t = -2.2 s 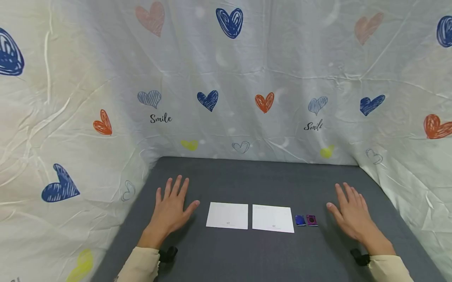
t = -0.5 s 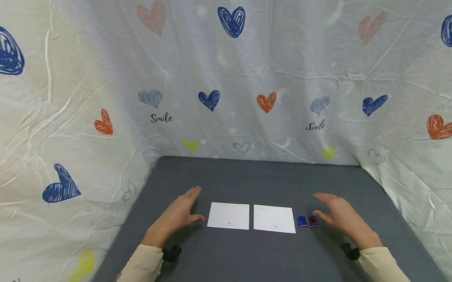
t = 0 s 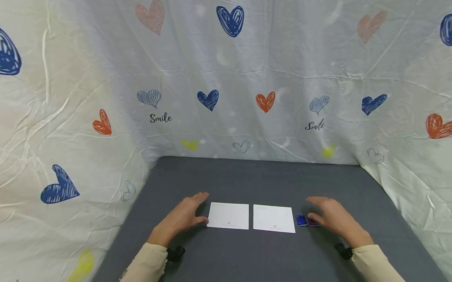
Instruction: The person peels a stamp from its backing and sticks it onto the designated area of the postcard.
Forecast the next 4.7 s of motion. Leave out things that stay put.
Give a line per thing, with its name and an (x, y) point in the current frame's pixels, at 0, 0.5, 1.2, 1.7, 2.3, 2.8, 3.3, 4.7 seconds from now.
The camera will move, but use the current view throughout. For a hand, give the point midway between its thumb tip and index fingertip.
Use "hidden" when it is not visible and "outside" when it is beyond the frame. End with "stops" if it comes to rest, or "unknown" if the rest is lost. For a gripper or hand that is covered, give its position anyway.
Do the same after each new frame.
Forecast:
blue stamp: (301, 220) (301, 220) (301, 220) (301, 221) (301, 221) (302, 219) (301, 215) (269, 210)
left hand: (196, 205) (201, 208) (202, 211) stops
right hand: (291, 206) (288, 209) (286, 213) (285, 214) (284, 217) (285, 213) (284, 208) (254, 204)

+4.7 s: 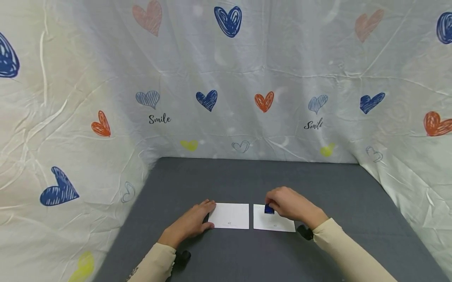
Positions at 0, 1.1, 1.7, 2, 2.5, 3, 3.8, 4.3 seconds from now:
blue stamp: (269, 209) (252, 211) (249, 208) (247, 208) (244, 208) (243, 211) stops
left hand: (203, 213) (203, 212) (211, 203) (217, 201) (225, 203) (226, 208) stops
right hand: (254, 203) (237, 204) (234, 202) (233, 200) (230, 202) (228, 204) (232, 207) (230, 210)

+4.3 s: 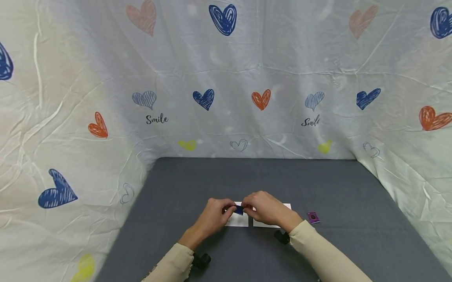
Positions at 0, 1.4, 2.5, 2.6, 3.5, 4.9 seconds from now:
white stamp backing paper: hidden hidden hidden hidden (242, 207) (257, 203)
right hand: (229, 208) (227, 209) (226, 210) (226, 211) (229, 208) (249, 203)

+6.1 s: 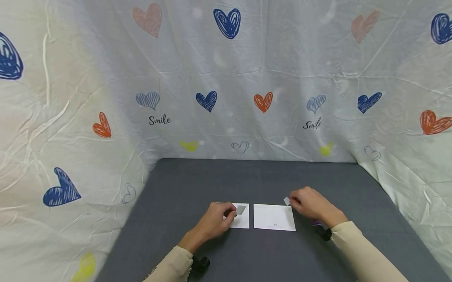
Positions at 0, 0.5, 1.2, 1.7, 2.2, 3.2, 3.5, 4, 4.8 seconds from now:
white stamp backing paper: (287, 201) (296, 202) (305, 203) stops
right hand: (278, 202) (286, 202) (298, 203) (299, 202) (295, 198) (277, 195) (269, 196) (257, 199) (245, 206)

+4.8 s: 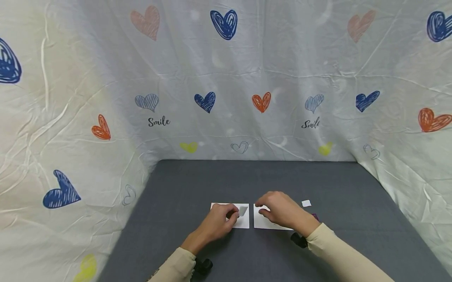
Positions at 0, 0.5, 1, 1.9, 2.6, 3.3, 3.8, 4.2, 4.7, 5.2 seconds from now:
left hand: (225, 213) (227, 213) (228, 214) (229, 213) (228, 212) (228, 207) (228, 201) stops
right hand: (244, 206) (238, 211) (234, 214) (234, 214) (235, 212) (235, 207) (233, 201) stops

